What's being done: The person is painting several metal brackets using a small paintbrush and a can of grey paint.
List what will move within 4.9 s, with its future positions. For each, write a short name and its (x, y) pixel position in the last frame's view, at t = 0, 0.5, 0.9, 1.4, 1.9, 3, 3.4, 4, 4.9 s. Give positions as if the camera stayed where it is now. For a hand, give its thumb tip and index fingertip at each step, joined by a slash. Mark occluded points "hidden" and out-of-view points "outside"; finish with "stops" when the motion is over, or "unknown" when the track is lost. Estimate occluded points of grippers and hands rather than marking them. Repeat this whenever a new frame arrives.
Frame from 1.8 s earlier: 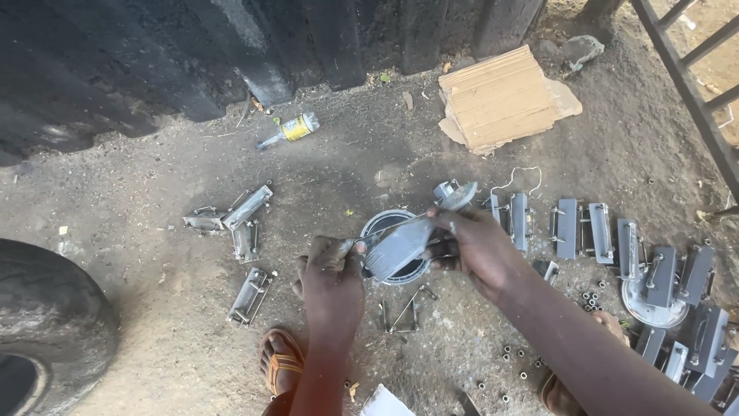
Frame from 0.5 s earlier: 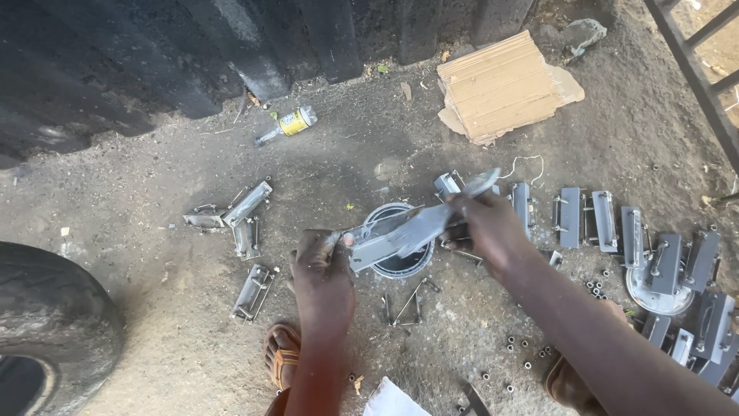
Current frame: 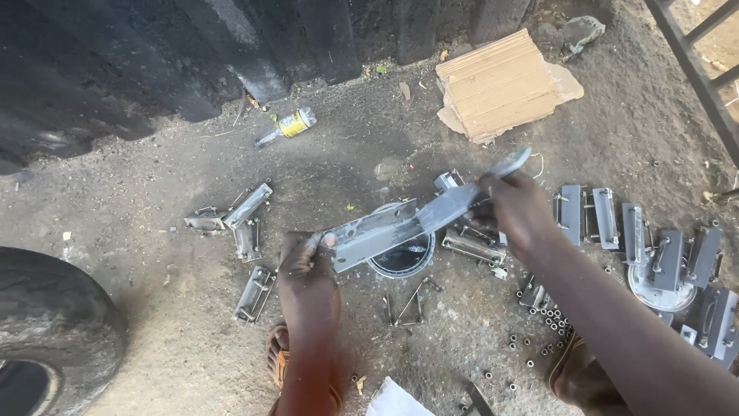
small paintbrush: (471, 192) (478, 184) (468, 190) (470, 196) (440, 209) (433, 213) (472, 204) (469, 199) (453, 214)
grey metal angle bracket: (372, 236) (367, 232) (368, 235) (364, 236) (366, 235) (365, 239) (375, 243) (375, 244) (407, 257)
left hand: (328, 246)/(335, 254) (318, 241)/(327, 259) (320, 239)/(332, 244) (317, 242)/(319, 257) (325, 241)/(330, 258) (330, 240)/(341, 249) (328, 243)/(333, 268) (329, 257)/(342, 260) (365, 268)/(369, 269)
right hand: (481, 182)/(470, 186) (487, 168)/(481, 173) (479, 176)/(469, 181) (477, 185)/(468, 188) (450, 195)/(442, 204) (442, 202)/(437, 206) (483, 193)/(472, 196) (479, 192)/(466, 194) (466, 217)/(454, 207)

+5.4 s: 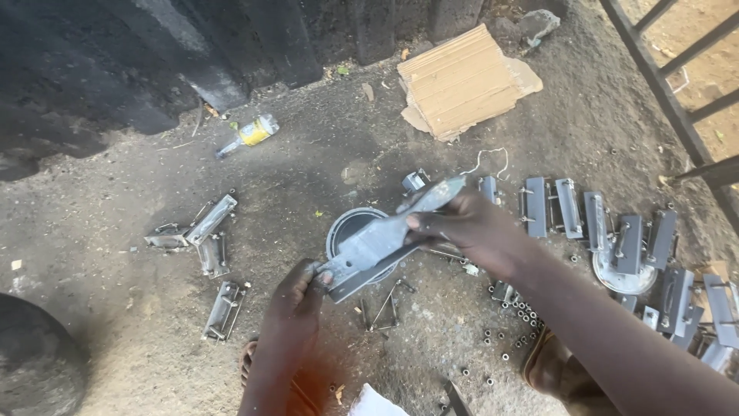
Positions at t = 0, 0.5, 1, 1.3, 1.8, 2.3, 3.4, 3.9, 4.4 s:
small paintbrush: (404, 223) (436, 196) (423, 206) (452, 178) (464, 179) (449, 177) (420, 212) (475, 180) (432, 228)
grey metal angle bracket: (365, 267) (370, 258) (375, 257) (375, 252) (374, 251) (377, 250) (373, 254) (378, 252) (419, 295)
left hand: (324, 277)/(334, 288) (325, 274)/(336, 291) (331, 274)/(335, 294) (326, 273)/(336, 286) (326, 272)/(338, 283) (330, 277)/(338, 292) (327, 268)/(335, 283) (324, 275)/(334, 281) (368, 315)/(384, 311)
right hand: (416, 221)/(410, 239) (446, 191)/(437, 190) (428, 209)/(423, 204) (462, 175)/(456, 189) (475, 183)/(470, 172) (453, 176)/(444, 180) (427, 216)/(424, 219) (478, 174)/(475, 182) (434, 210)/(427, 224)

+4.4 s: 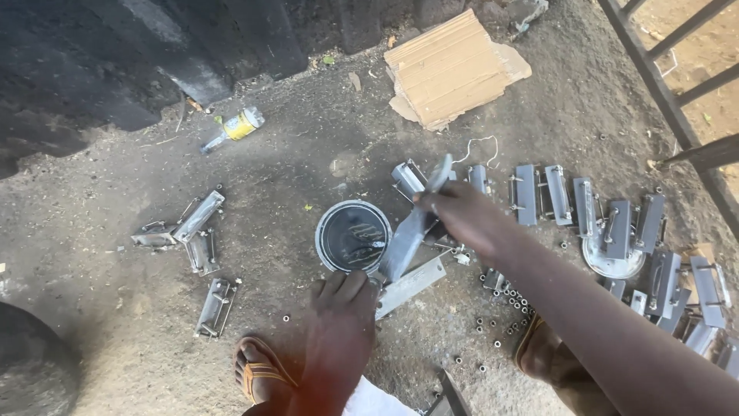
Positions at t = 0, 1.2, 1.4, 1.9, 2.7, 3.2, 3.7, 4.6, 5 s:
small paintbrush: (417, 220) (463, 184) (447, 217) (402, 317) (380, 304) (408, 318) (408, 323) (450, 273) (464, 229)
grey metal angle bracket: (406, 287) (342, 239) (317, 240) (284, 268) (280, 282) (300, 289) (298, 231) (334, 205) (338, 203)
metal bar with two long bolts: (372, 313) (372, 313) (372, 313) (372, 313) (372, 313) (373, 317) (393, 325) (424, 207) (452, 195)
metal bar with two long bolts: (381, 292) (381, 292) (381, 292) (381, 292) (381, 292) (381, 292) (375, 352) (386, 353) (386, 353)
left hand: (356, 308)/(372, 304) (302, 267)/(318, 277) (293, 287)/(299, 271) (274, 317)/(261, 334) (259, 319)/(269, 324) (275, 327)/(286, 330) (305, 290)/(292, 310) (337, 273)/(337, 283) (336, 270)/(339, 271)
right hand: (418, 201)/(412, 215) (463, 174)/(453, 181) (427, 218)/(430, 222) (400, 326)/(402, 325) (376, 312)/(375, 307) (389, 319)/(381, 317) (434, 325)/(430, 326) (443, 220)/(436, 233) (437, 227)/(445, 220)

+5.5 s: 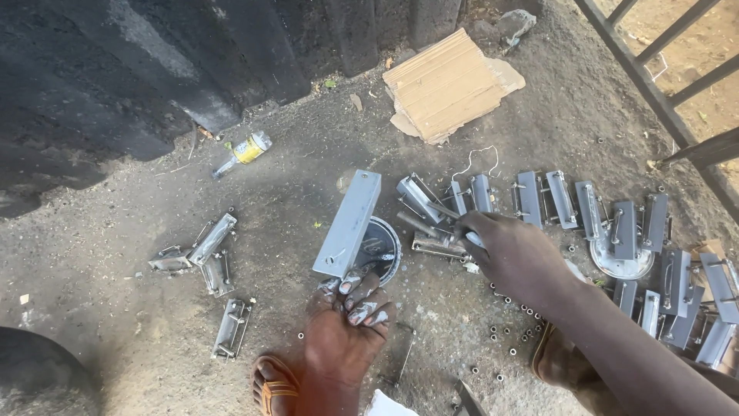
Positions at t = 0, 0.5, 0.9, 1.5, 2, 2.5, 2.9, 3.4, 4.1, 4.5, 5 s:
small paintbrush: (479, 243) (518, 253) (514, 257) (512, 256) (509, 256) (512, 256) (512, 257) (463, 249) (462, 259) (508, 304) (469, 318)
grey metal angle bracket: (348, 224) (358, 227) (367, 230) (367, 231) (365, 230) (375, 232) (375, 232) (378, 232) (433, 304) (430, 326) (415, 256)
metal bar with two long bolts: (430, 229) (425, 242) (422, 247) (420, 249) (422, 248) (430, 250) (428, 250) (415, 241) (436, 251) (429, 264) (422, 280)
left hand: (319, 290)/(362, 271) (324, 294)/(374, 283) (338, 282)/(358, 291) (343, 281)/(362, 286) (339, 282)/(359, 291) (347, 284)/(371, 293) (356, 282)/(369, 295) (369, 284)/(382, 289) (411, 340)/(414, 344) (419, 330)/(404, 350) (385, 292)/(404, 321)
right hand: (468, 238)/(458, 234) (461, 261)/(442, 244) (445, 265)/(430, 244) (453, 266)/(430, 247) (446, 268)/(426, 242) (457, 263)/(432, 239) (453, 264)/(436, 242) (427, 259)/(431, 228) (435, 263)/(426, 251) (445, 330)/(447, 328) (429, 276)/(423, 283)

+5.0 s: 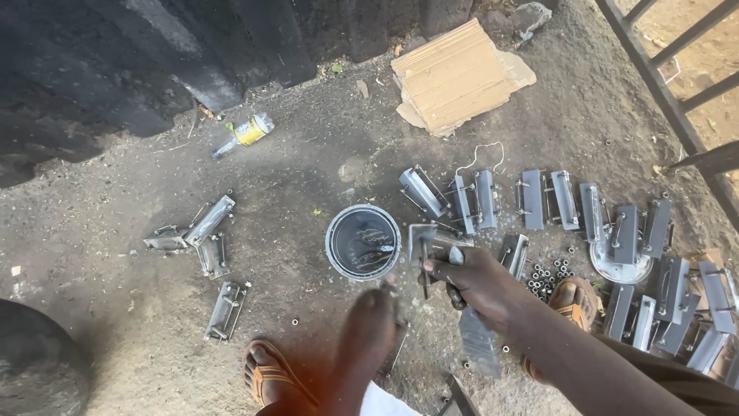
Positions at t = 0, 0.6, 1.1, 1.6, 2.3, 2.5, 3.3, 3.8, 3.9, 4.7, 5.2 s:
small paintbrush: (470, 314) (464, 328) (460, 328) (407, 256) (354, 240) (352, 232) (374, 261) (418, 243) (415, 255) (381, 277) (380, 283)
grey metal angle bracket: (418, 248) (412, 256) (399, 273) (291, 305) (296, 316) (291, 317) (297, 302) (331, 301) (336, 304) (347, 307) (347, 309)
metal bar with two long bolts: (424, 273) (433, 306) (408, 305) hidden hidden hidden hidden hidden hidden hidden hidden
left hand: (386, 283)/(403, 313) (410, 280)/(446, 303) (399, 295)/(417, 317) (300, 294)/(304, 343) (291, 302)/(273, 349) (289, 307)/(269, 352) (289, 300)/(280, 340) (324, 290)/(310, 331) (323, 293)/(305, 338) (344, 293)/(316, 335) (350, 297)/(322, 336)
right hand: (432, 270)/(425, 277) (424, 277)/(421, 286) (412, 283)/(407, 292) (410, 253)/(408, 260) (353, 244)/(348, 235) (354, 242)/(347, 231) (380, 254)/(384, 264) (425, 219)/(423, 242) (417, 238)/(421, 256) (383, 271)/(395, 296) (380, 278)/(390, 292)

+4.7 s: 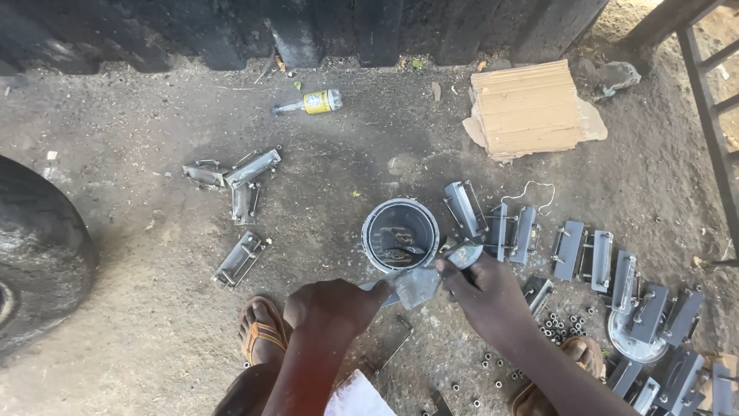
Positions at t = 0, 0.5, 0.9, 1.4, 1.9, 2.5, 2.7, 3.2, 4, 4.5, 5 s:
small paintbrush: (436, 272) (433, 277) (443, 264) (534, 213) (511, 219) (502, 217) (493, 214) (483, 216) (471, 210) (458, 243) (474, 247)
grey metal angle bracket: (387, 290) (386, 292) (383, 283) (386, 245) (389, 259) (408, 275) (416, 279) (407, 267) (416, 271) (393, 250) (379, 242)
metal bar with two long bolts: hidden hidden hidden (352, 262) (358, 267) (384, 290) (390, 295) (382, 284) (389, 286) (368, 269) (355, 263)
left hand: (392, 275)/(345, 308) (396, 281)/(350, 311) (387, 274)/(350, 305) (371, 269)/(368, 262) (374, 287)/(363, 253) (393, 323)/(369, 265) (403, 331)/(375, 277) (395, 320)/(364, 272) (408, 330)/(369, 269) (385, 295)/(350, 255) (378, 293)/(337, 257)
right hand: (442, 266)/(444, 295) (436, 272)/(438, 289) (459, 254)/(450, 261) (559, 198)/(536, 203) (538, 216)/(510, 211) (522, 204)/(504, 225) (507, 204)/(494, 216) (496, 208)/(484, 213) (482, 205)/(474, 211) (474, 230)/(462, 241) (477, 225)/(473, 250)

